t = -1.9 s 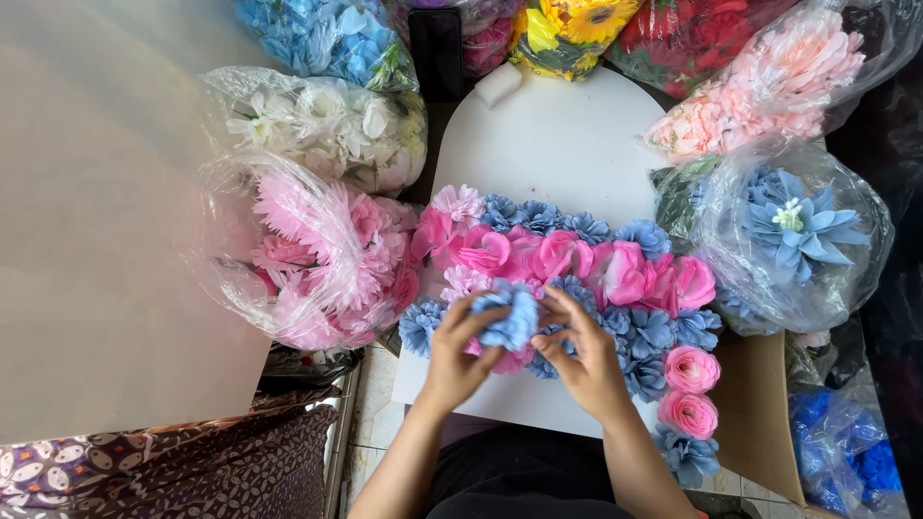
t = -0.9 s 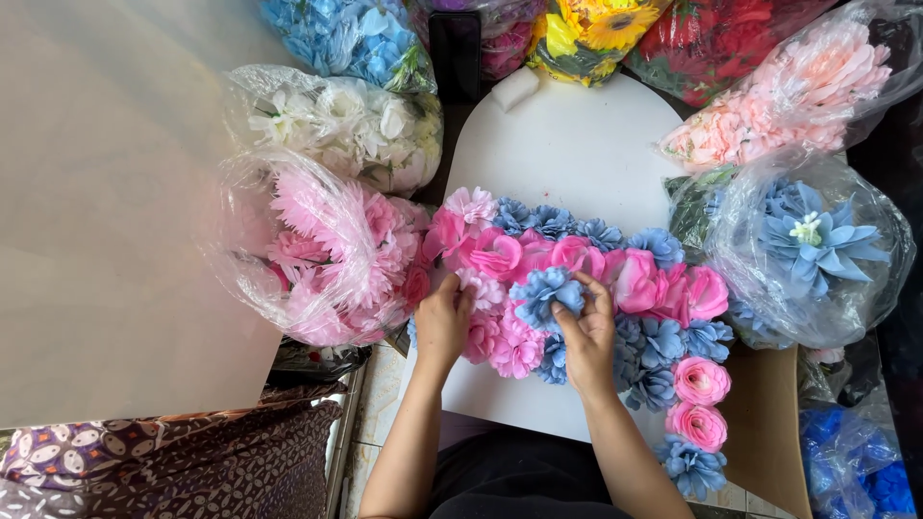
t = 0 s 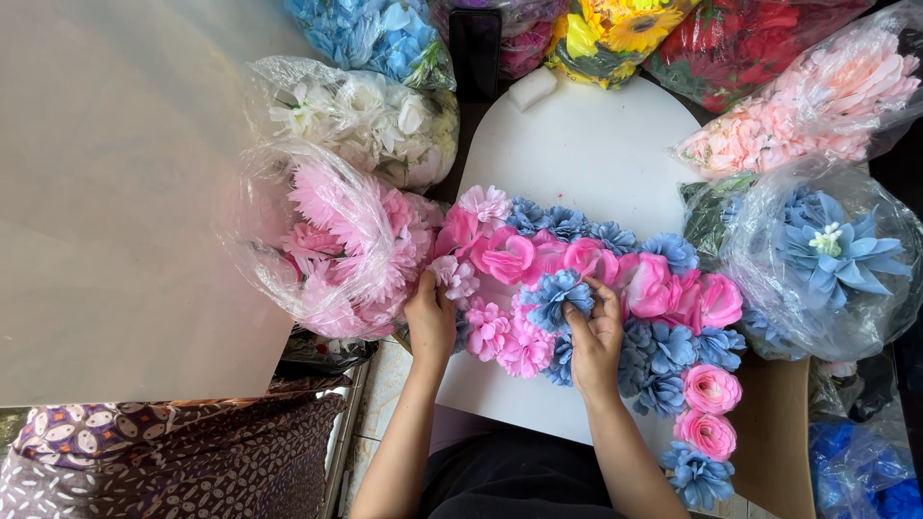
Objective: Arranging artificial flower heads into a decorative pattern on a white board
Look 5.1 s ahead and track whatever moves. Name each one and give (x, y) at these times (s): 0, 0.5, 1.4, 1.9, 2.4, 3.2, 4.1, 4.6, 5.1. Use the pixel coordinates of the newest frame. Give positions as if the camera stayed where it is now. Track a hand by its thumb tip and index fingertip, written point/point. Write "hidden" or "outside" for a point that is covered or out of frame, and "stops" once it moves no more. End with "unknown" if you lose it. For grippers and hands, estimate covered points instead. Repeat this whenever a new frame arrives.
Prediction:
blue fabric flower head: (558, 301) (554, 299) (590, 293) (591, 299) (585, 302) (535, 305) stops
pink ruffled flower head: (524, 320) (524, 320) (524, 320) (524, 320) (548, 313) (465, 303) (460, 310) (414, 312) (414, 316)
blue fabric flower head: (460, 333) (460, 333) (460, 333) (460, 333) (460, 333) (460, 333) (460, 333) (460, 333) (438, 331)
left hand: (440, 287)/(442, 290) (443, 302)/(435, 280) (478, 354)/(487, 316) (542, 316)/(527, 294) (550, 303)/(536, 310) (455, 295)/(458, 304) (444, 304)/(452, 315) (400, 311)/(396, 324) (409, 324)/(393, 313)
right hand: (565, 306)/(585, 277) (561, 305)/(581, 275) (598, 299)/(613, 278) (605, 301)/(615, 289) (599, 306)/(603, 296) (539, 307)/(540, 298) (543, 311)/(532, 303) (500, 314)/(497, 300) (454, 325)/(450, 320)

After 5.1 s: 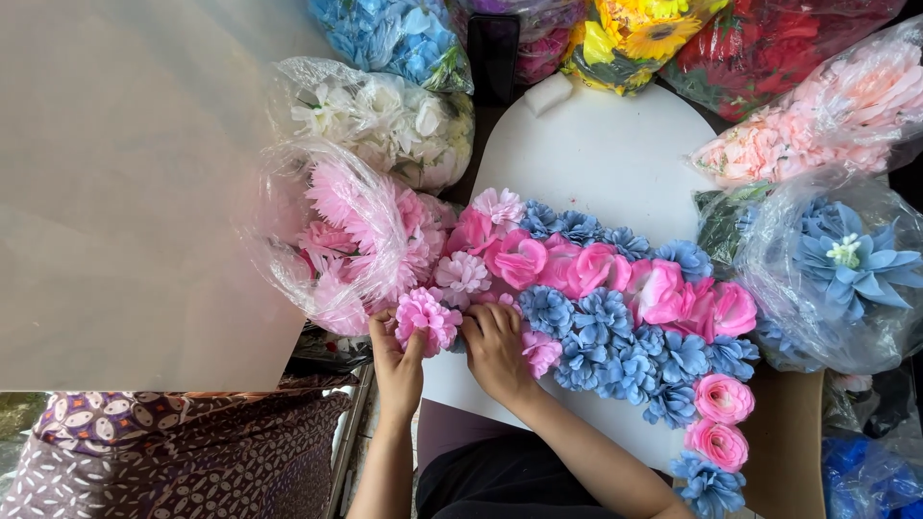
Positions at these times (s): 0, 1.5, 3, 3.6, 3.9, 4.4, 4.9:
pink ruffled flower head: (427, 319) (448, 318) (510, 298) stops
blue fabric flower head: (459, 336) (557, 287) (510, 337) (437, 317) (452, 320) (460, 326) (460, 326)
pink ruffled flower head: (499, 304) (499, 304) (499, 304) (499, 304) (499, 304) (499, 304) (500, 334)
left hand: (419, 325)/(403, 314) (441, 326)/(440, 320) (510, 365)/(502, 337) (441, 334)/(437, 330) (456, 338)/(453, 336) (491, 342)/(488, 334) (482, 344)/(482, 347)
right hand: (464, 328)/(460, 323) (560, 283)/(563, 282) (518, 356)/(516, 330) (540, 331)/(536, 312) (541, 330)/(537, 311) (524, 372)/(520, 341) (531, 363)/(523, 344)

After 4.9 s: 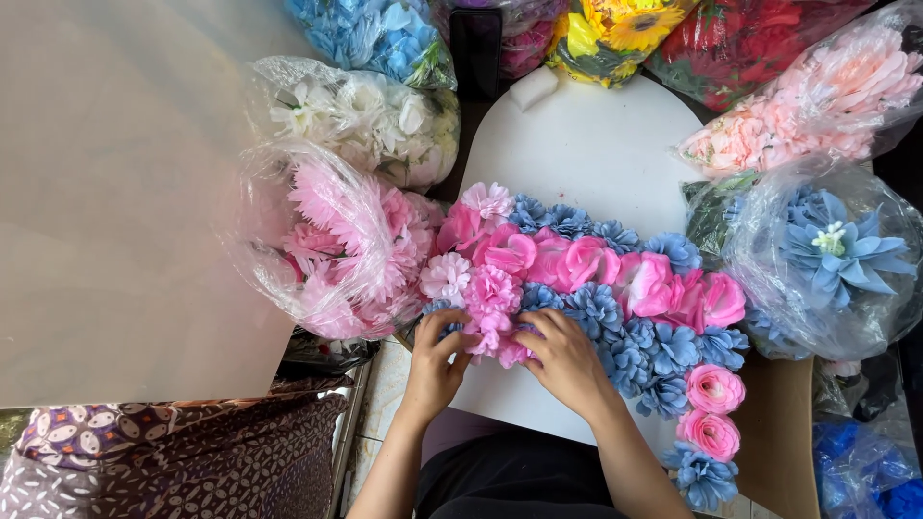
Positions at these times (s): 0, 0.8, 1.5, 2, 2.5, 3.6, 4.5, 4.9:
pink ruffled flower head: (486, 333) (427, 290) (457, 280) (525, 210) (525, 219) stops
blue fabric flower head: (528, 213) (526, 215) (524, 223) (593, 211) (600, 229) (483, 336) (477, 338) (494, 337)
left hand: (477, 343)/(476, 346) (436, 303)/(427, 314) (460, 293)/(454, 296) (534, 225)/(526, 221) (534, 236)/(531, 227) (446, 295)/(446, 285) (459, 312)/(462, 309) (491, 336)/(495, 329)
right hand: (526, 361)/(518, 342) (521, 248)/(513, 236) (528, 246)/(519, 238) (600, 244)/(595, 216) (612, 256)/(604, 234) (491, 360)/(475, 351) (488, 344)/(477, 351) (519, 376)/(516, 342)

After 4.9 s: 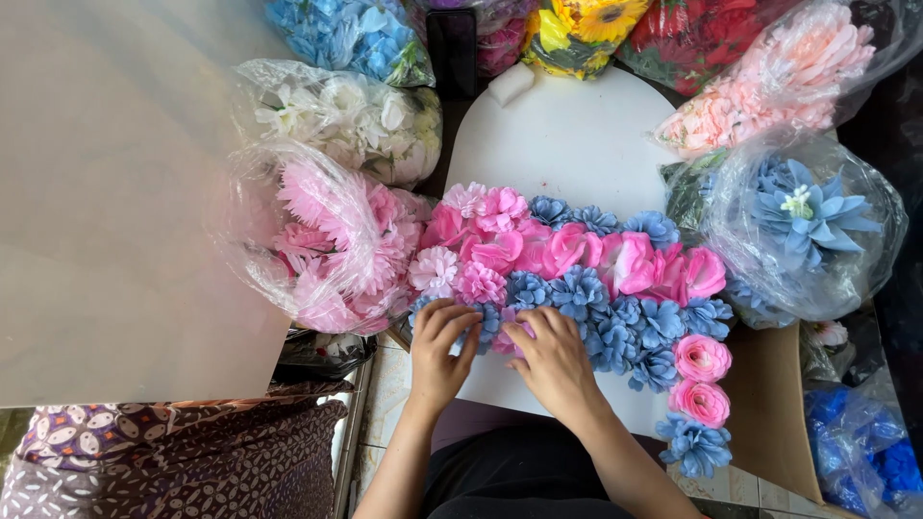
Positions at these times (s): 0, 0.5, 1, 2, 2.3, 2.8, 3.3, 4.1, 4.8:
pink ruffled flower head: (511, 333) (524, 332) (522, 338) (877, 430) (875, 428) (810, 385) (761, 363) (700, 343) (746, 379)
blue fabric flower head: (695, 444) (695, 444) (695, 444) (717, 448) (722, 450) (716, 455) (535, 324) (520, 327) (522, 327)
left hand: (480, 323)/(483, 316) (504, 327)/(508, 315) (500, 343)/(499, 325) (690, 450)/(725, 448) (704, 449)/(708, 444) (693, 449)/(714, 445) (531, 348)/(523, 349) (522, 355)/(523, 347) (537, 350)/(542, 340)
right hand: (512, 363)/(506, 330) (522, 338)/(519, 342) (517, 335)/(518, 339) (859, 459)/(897, 464) (856, 454)/(890, 455) (802, 410)/(827, 406) (759, 389)/(784, 380) (706, 368)/(726, 356) (752, 404)/(774, 399)

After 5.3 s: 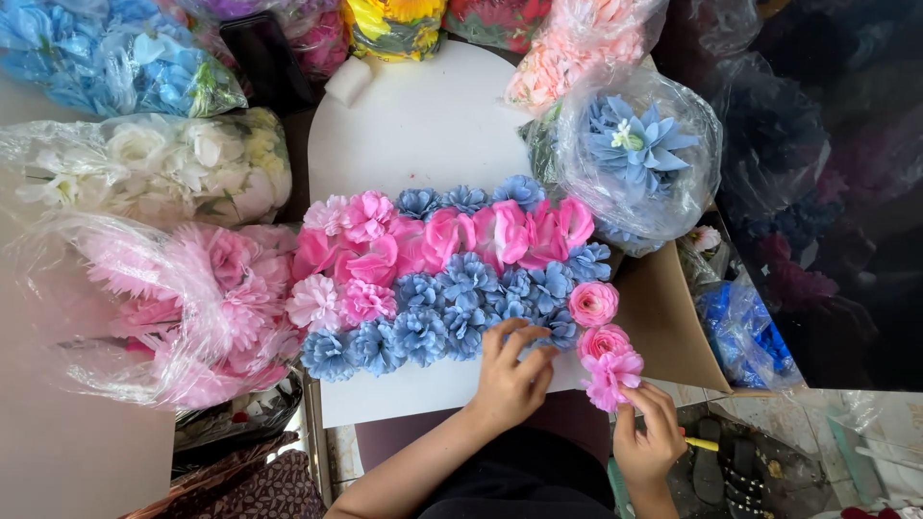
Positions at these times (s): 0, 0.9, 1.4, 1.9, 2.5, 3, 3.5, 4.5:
left hand: (547, 360)/(555, 348) (583, 380)/(595, 356) (575, 382)/(588, 356) (572, 383)/(587, 360) (418, 336)/(414, 310) (406, 312)/(401, 293) (439, 258)/(430, 222) (339, 308)/(333, 291)
right hand: (622, 398)/(623, 386) (626, 401)/(614, 385) (624, 387)/(612, 371) (623, 392)/(610, 372) (492, 353)/(501, 316) (430, 304)/(437, 268) (460, 282)/(479, 241) (463, 293)/(475, 259)

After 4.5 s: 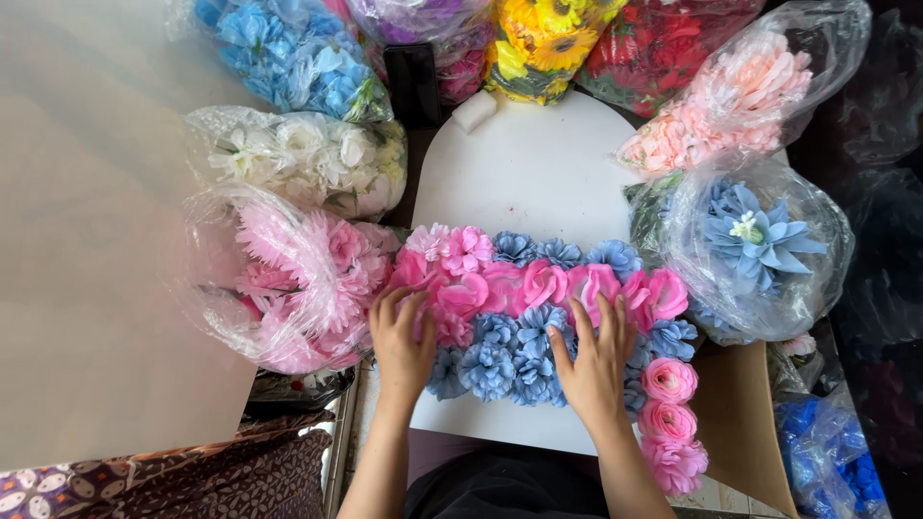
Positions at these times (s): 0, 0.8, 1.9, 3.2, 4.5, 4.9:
left hand: (429, 311)/(429, 294) (407, 298)/(409, 283) (398, 271)/(404, 251) (441, 326)/(440, 305) (446, 321)/(441, 316) (445, 316)/(438, 316)
right hand: (549, 329)/(570, 300) (461, 381)/(472, 336) (437, 392)/(441, 352) (464, 360)/(486, 318) (481, 348)/(491, 328) (477, 350)/(493, 325)

